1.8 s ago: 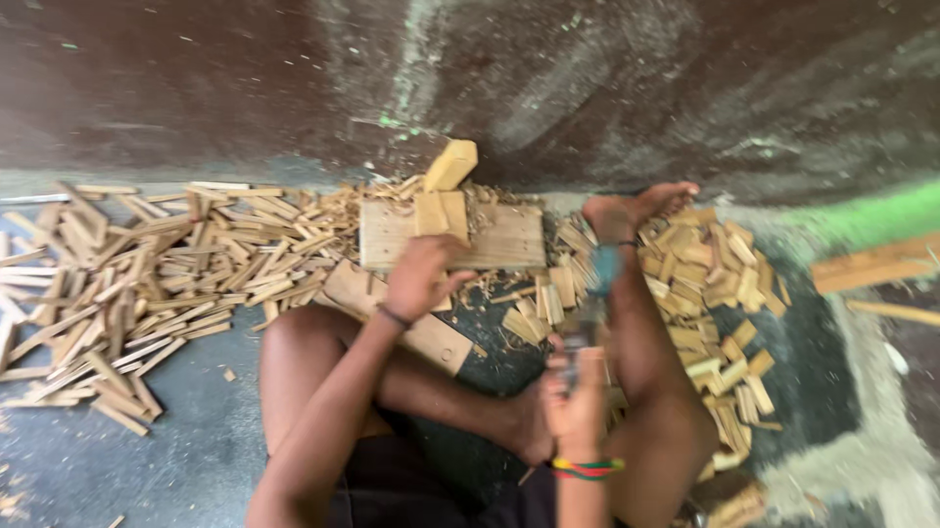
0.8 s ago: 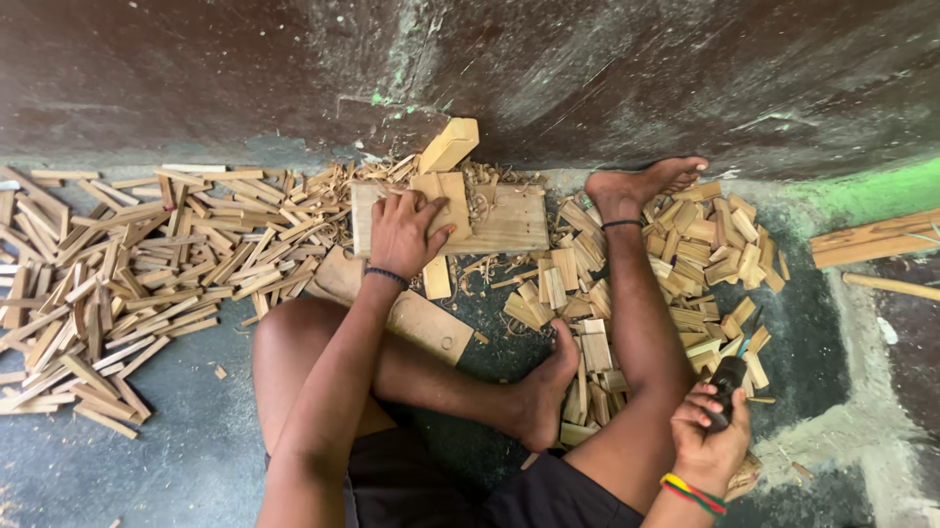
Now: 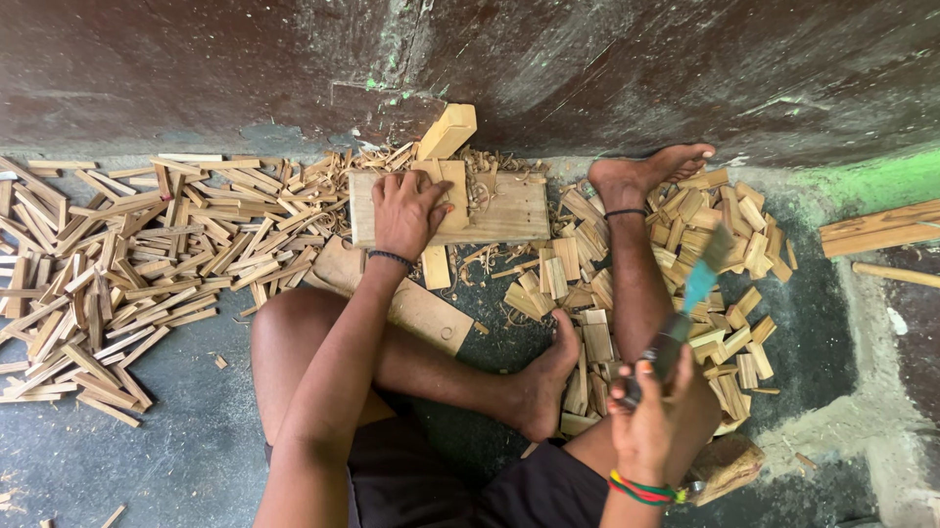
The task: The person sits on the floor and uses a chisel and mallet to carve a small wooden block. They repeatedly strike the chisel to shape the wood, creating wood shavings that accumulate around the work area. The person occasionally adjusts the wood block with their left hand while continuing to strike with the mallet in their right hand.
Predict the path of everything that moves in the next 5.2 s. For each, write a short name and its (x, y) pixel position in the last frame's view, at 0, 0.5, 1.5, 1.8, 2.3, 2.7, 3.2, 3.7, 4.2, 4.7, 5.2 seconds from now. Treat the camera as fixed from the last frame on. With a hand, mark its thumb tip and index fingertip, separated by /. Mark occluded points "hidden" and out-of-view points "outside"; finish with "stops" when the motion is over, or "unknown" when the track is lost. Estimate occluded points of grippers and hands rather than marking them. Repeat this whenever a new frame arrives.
wide chisel with teal blade and dark handle: (681, 318) (551, 306) (497, 302) (496, 302) (493, 298) (475, 301) (455, 262) (510, 268) (485, 294) (476, 285) (461, 266)
left hand: (453, 208)/(450, 183) (463, 215)/(429, 161) (541, 281)/(522, 269) (540, 278)/(517, 271) (535, 271)/(512, 270) (522, 281)/(499, 279) (503, 257)/(486, 244) (558, 262)/(536, 251) (528, 278)/(512, 269) (516, 265)/(491, 268) (508, 256)/(488, 256)
right hand: (648, 365)/(686, 345) (541, 380)/(570, 330) (526, 371)/(526, 328) (522, 372)/(524, 329) (508, 374)/(516, 324) (481, 377)/(497, 330) (453, 332)/(475, 293) (516, 330)/(524, 292) (506, 356)/(508, 317) (489, 350)/(496, 309) (471, 333)/(482, 291)

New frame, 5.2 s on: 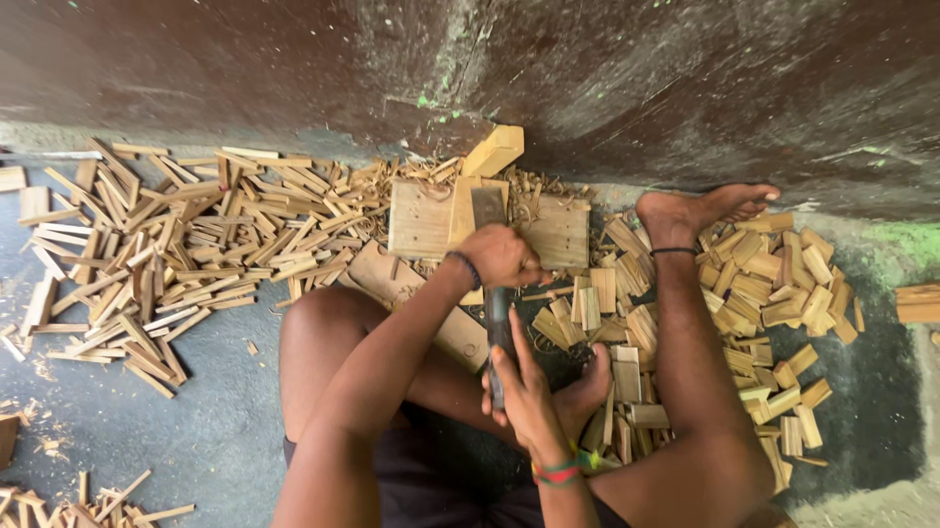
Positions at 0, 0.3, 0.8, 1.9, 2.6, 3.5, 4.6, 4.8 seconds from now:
wide chisel with teal blade and dark handle: (495, 285) (487, 275) (480, 263) (538, 339) (556, 318) (561, 328) (498, 328) (490, 329)
left hand: (544, 280)/(524, 277) (531, 260)/(514, 253) (501, 270)/(493, 249) (552, 357)/(539, 339) (499, 266)/(489, 244) (478, 234)/(463, 209) (546, 312)/(519, 311) (537, 315)/(509, 312)
right hand: (497, 354)/(514, 312) (479, 334)/(504, 298) (477, 314)/(496, 282) (541, 418)/(568, 361) (526, 364)/(528, 353) (544, 385)/(576, 352) (514, 396)/(520, 359) (500, 396)/(509, 357)

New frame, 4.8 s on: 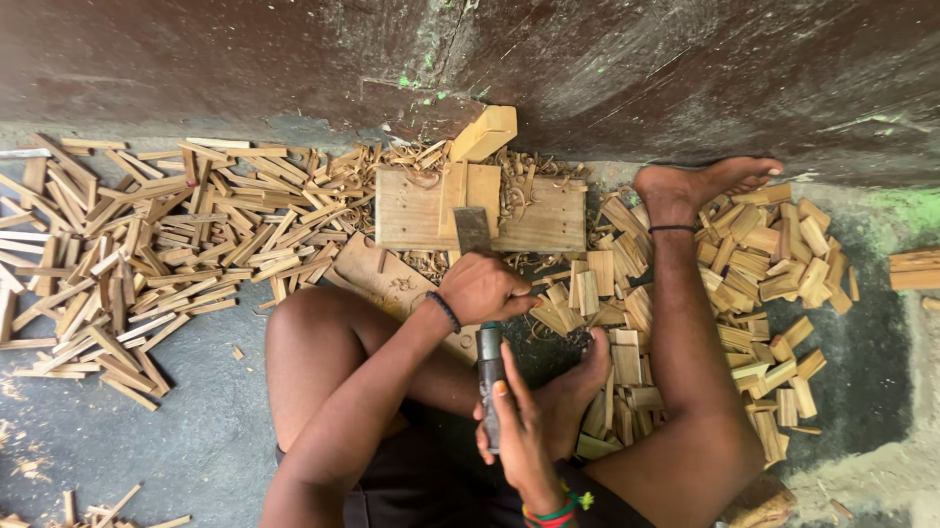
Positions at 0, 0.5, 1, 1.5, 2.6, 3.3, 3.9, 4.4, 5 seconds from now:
wide chisel with teal blade and dark handle: (485, 318) (489, 312) (496, 291) (496, 262) (563, 315) (573, 300) (581, 286) stops
small thin wooden stick: (464, 183) (464, 183) (464, 183) hidden hidden (376, 282) hidden hidden hidden
left hand: (533, 302)/(504, 300) (538, 297)/(507, 292) (545, 272)/(512, 270) (550, 242)/(517, 242) (460, 183)/(450, 173) (356, 285)/(355, 271) (114, 515)/(82, 509) (36, 404)/(4, 397) (150, 279)/(145, 260)
right hand: (497, 387)/(506, 346) (493, 384)/(506, 338) (498, 357)/(513, 313) (499, 323)/(516, 281) (547, 363)/(572, 335) (547, 345)/(578, 320) (553, 331)/(582, 308) stops

